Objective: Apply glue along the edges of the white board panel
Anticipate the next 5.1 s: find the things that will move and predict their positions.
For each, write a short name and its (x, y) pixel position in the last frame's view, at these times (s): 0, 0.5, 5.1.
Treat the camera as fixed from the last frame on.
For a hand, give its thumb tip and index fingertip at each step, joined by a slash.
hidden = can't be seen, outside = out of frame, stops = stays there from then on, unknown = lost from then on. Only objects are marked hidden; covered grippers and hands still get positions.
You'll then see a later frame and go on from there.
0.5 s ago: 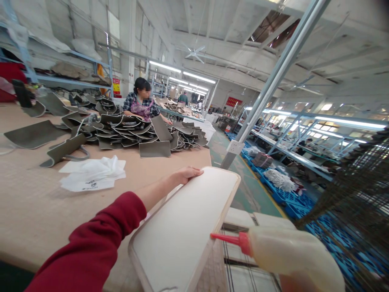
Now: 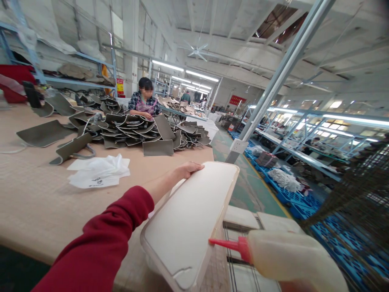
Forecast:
white rounded board panel: (192, 221) (192, 216) (191, 200)
glue bottle with red nozzle: hidden (289, 262) (319, 250)
left hand: (204, 168)/(206, 169) (201, 166)/(201, 167) (206, 184)/(197, 179)

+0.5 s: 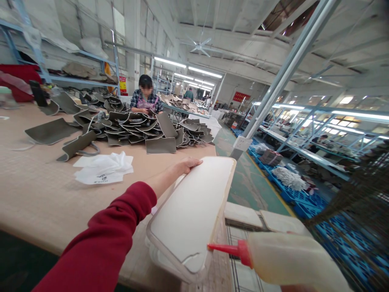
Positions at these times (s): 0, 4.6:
white rounded board panel: (194, 213) (193, 197)
glue bottle with red nozzle: (293, 260) (325, 250)
left hand: (203, 163)/(203, 164) (208, 182)/(199, 177)
right hand: (333, 284)/(306, 234) (340, 253)/(333, 240)

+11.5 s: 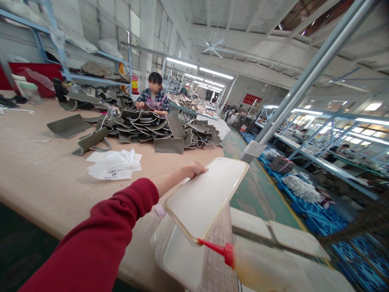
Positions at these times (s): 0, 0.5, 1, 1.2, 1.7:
white rounded board panel: (208, 196) (209, 209) (209, 206) (211, 209) (212, 207)
glue bottle with red nozzle: hidden (288, 211) (259, 234) (280, 218) (239, 224)
left hand: (209, 172)/(208, 173) (221, 176)/(215, 178) (213, 182)/(219, 180) (219, 186)/(223, 182) (218, 185)/(223, 182)

